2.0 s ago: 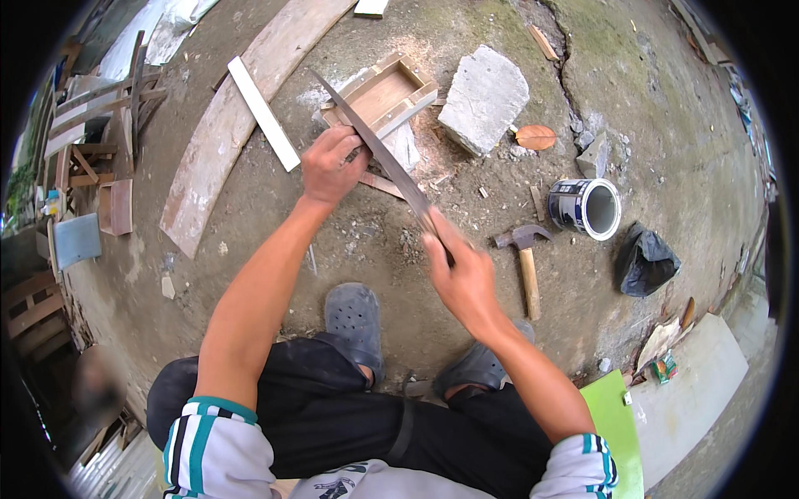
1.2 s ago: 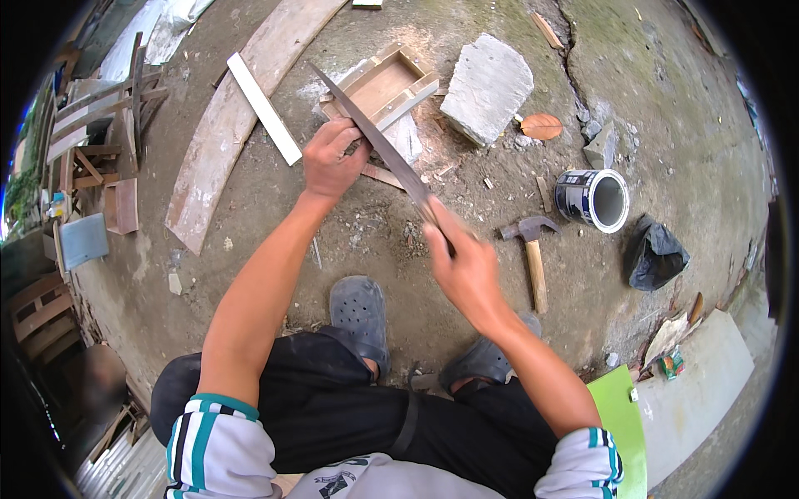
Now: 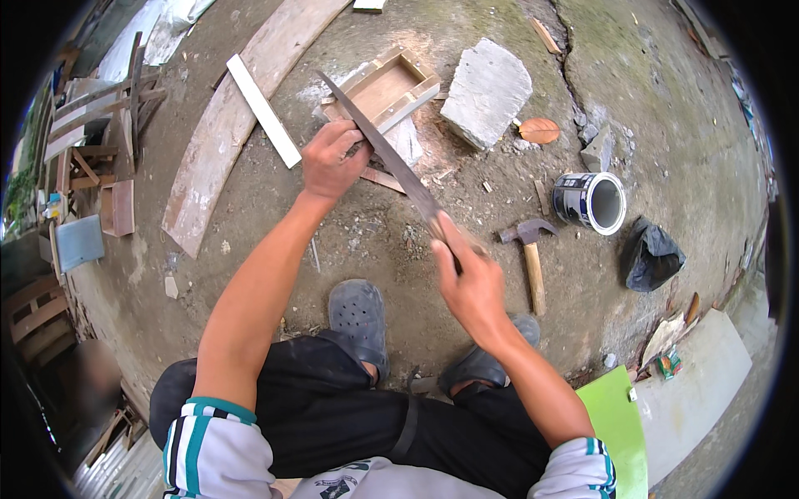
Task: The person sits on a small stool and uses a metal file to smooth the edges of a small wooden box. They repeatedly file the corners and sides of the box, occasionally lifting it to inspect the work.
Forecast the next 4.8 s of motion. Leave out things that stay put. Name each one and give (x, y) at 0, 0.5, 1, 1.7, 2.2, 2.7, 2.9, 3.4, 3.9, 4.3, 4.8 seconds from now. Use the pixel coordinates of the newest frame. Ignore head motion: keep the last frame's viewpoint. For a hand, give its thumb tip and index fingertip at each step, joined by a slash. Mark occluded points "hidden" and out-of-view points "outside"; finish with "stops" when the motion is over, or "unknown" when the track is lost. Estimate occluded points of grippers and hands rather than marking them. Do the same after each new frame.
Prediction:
hand saw with wooden handle: (404, 176) (397, 162) (380, 139) (398, 158) (499, 102) (555, 14) (560, 8) (561, 11) (434, 116) (411, 142) (405, 139)
small open wooden box: (385, 91) (387, 89) (389, 93) (387, 89) (385, 91) (392, 88) (378, 94) (387, 87) (383, 89) (405, 81) (404, 95)
left hand: (367, 139)/(363, 131) (368, 139)/(365, 129) (369, 139)/(367, 131) (370, 135)/(367, 129) (386, 136)/(374, 114) (386, 153)/(376, 110) (368, 164)/(357, 118) (401, 129)/(333, 82) (374, 111)/(340, 71) (351, 81)/(339, 74) (338, 86)/(350, 89)
right hand: (435, 240)/(440, 211) (428, 229)/(435, 199) (413, 199)/(420, 172) (431, 221)/(438, 196) (535, 163)/(534, 149) (568, 38)/(576, 45) (567, 15)/(578, 41) (564, 32)/(573, 51) (446, 162)/(445, 145) (438, 189)/(437, 175) (439, 189)/(436, 184)

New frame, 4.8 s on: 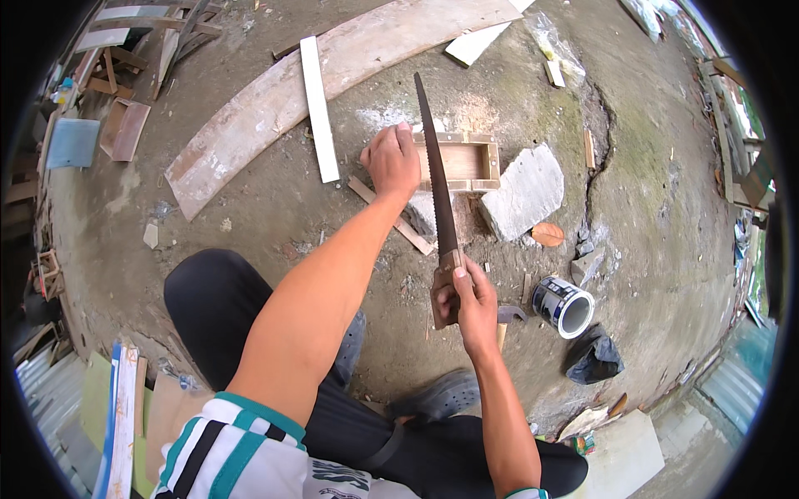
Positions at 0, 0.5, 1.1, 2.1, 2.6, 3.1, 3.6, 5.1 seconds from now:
hand saw with wooden handle: (443, 210) (440, 210) (439, 213) (439, 220) (439, 200) (472, 180) (448, 206) (434, 218)
left hand: (403, 128)/(407, 131) (406, 130)/(406, 138) (410, 130)/(409, 139) (411, 129)/(407, 134) (413, 127)/(411, 138) (411, 123)/(410, 130) (420, 160)/(393, 142) (412, 183)/(399, 179)
right hand: (457, 267)/(452, 256) (454, 271)/(450, 262) (449, 276)/(453, 266) (445, 285)/(451, 277) (448, 263)/(451, 257) (472, 254)/(478, 237) (455, 280)/(460, 263) (441, 280)/(448, 267)

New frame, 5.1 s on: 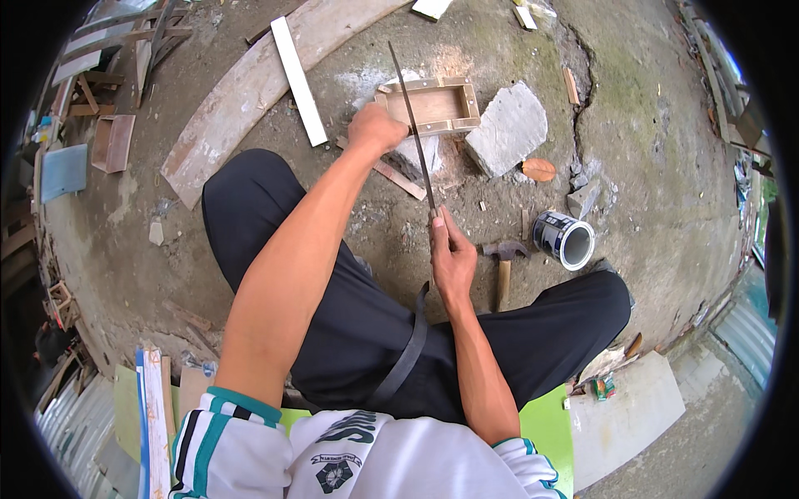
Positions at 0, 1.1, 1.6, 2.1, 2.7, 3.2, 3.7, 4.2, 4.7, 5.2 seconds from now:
hand saw with wooden handle: (422, 162) (417, 123) (420, 154) (420, 134) (417, 133) (426, 146) (424, 154) (422, 138) (425, 161) (465, 168)
left hand: (397, 132)/(384, 131) (400, 131)/(387, 129) (398, 132)/(386, 131) (400, 129)/(389, 128) (396, 131)/(388, 131) (398, 111)/(387, 115) (393, 79)/(396, 89) (392, 78)/(395, 88) (391, 76)/(393, 86) (395, 73)/(395, 79)
right hand: (437, 219)/(443, 208) (430, 185)/(435, 179) (430, 206)/(435, 198) (433, 192)/(436, 188) (430, 190)/(438, 184) (437, 205)/(435, 204) (436, 211)/(439, 210) (435, 197)/(440, 195) (435, 221)/(440, 214) (458, 245)/(480, 221)

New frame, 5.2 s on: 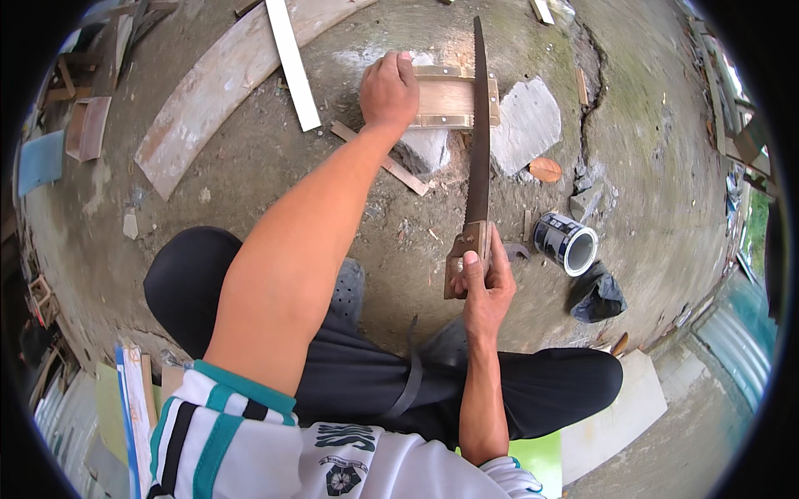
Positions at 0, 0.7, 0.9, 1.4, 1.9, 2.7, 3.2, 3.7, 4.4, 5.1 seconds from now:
hand saw with wooden handle: (479, 168) (489, 229) (483, 228) (456, 210) (510, 133) (439, 227) (436, 241) (434, 236) (434, 249) (436, 247)
small open wooden box: (447, 97) (426, 94) (401, 88) (422, 93) (437, 93) stops
left hand: (406, 56)/(403, 63) (395, 86)/(392, 74) (374, 91)/(361, 80) (393, 96)/(388, 78) (413, 126)/(424, 117) (408, 119)/(410, 111) stops
right hand: (468, 253)/(490, 226) (462, 298)/(476, 272) (453, 299)/(467, 271) (433, 288)/(451, 262) (511, 226)/(532, 194) (437, 303)/(451, 279) (434, 318)/(449, 294) stops

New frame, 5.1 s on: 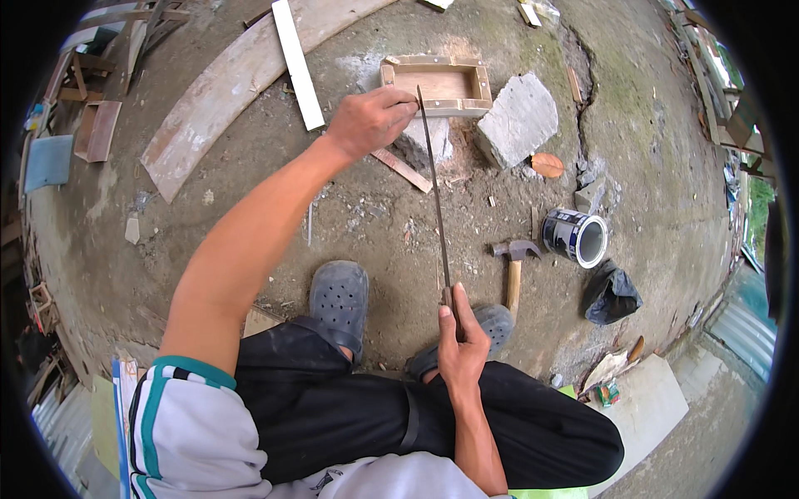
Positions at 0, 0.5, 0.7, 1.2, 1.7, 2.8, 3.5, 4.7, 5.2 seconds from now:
hand saw with wooden handle: (442, 237) (437, 220) (434, 219) (432, 221) (461, 149) (421, 103) (424, 103) (429, 135) (430, 115)
left hand: (407, 115)/(411, 108) (403, 116)/(407, 109) (404, 115)/(408, 108) (403, 113)/(408, 107) (417, 107)/(415, 96) (413, 106)/(405, 97) (412, 108)/(405, 98) (410, 95)/(407, 92) (412, 95)/(409, 92)
right hand: (443, 307)/(457, 282) (439, 297)/(450, 273) (438, 299)/(450, 274) (439, 289)/(451, 266) (452, 232)/(466, 214) (425, 171)/(439, 157) (424, 171)/(441, 160) (425, 199)/(441, 192) (429, 188)/(447, 181)

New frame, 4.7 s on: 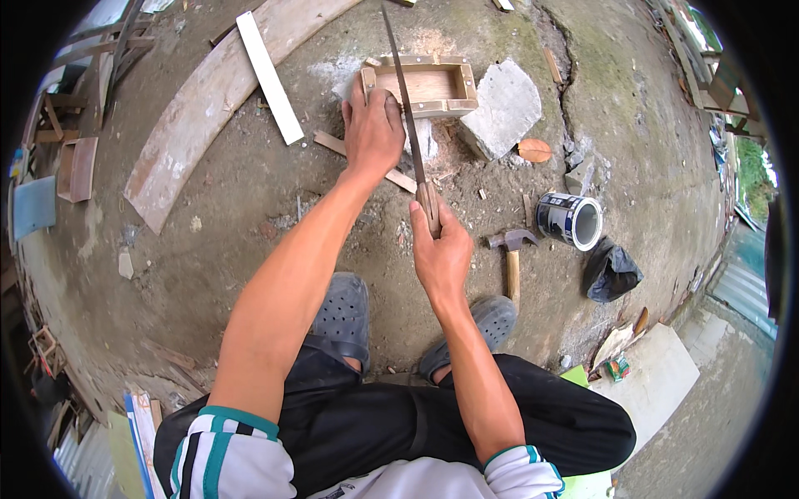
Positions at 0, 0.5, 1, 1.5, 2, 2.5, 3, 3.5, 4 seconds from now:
hand saw with wooden handle: (413, 137) (413, 117) (412, 141) (410, 117) (414, 110) (415, 142) (420, 135) (476, 142) (476, 219)
left hand: (389, 97)/(386, 95) (392, 97)/(387, 93) (389, 98)/(382, 92) (392, 99)/(384, 92) (395, 99)/(385, 87) (392, 99)/(383, 90) (394, 93)/(385, 83) (389, 93)/(386, 89) (378, 77)/(366, 65)
right hand: (416, 204)/(432, 193) (419, 192)/(436, 182) (419, 200)/(433, 189) (416, 187)/(429, 178) (418, 187)/(431, 181) (419, 200)/(427, 198) (428, 205)/(439, 203) (485, 221)/(485, 211) (495, 306)/(505, 278)

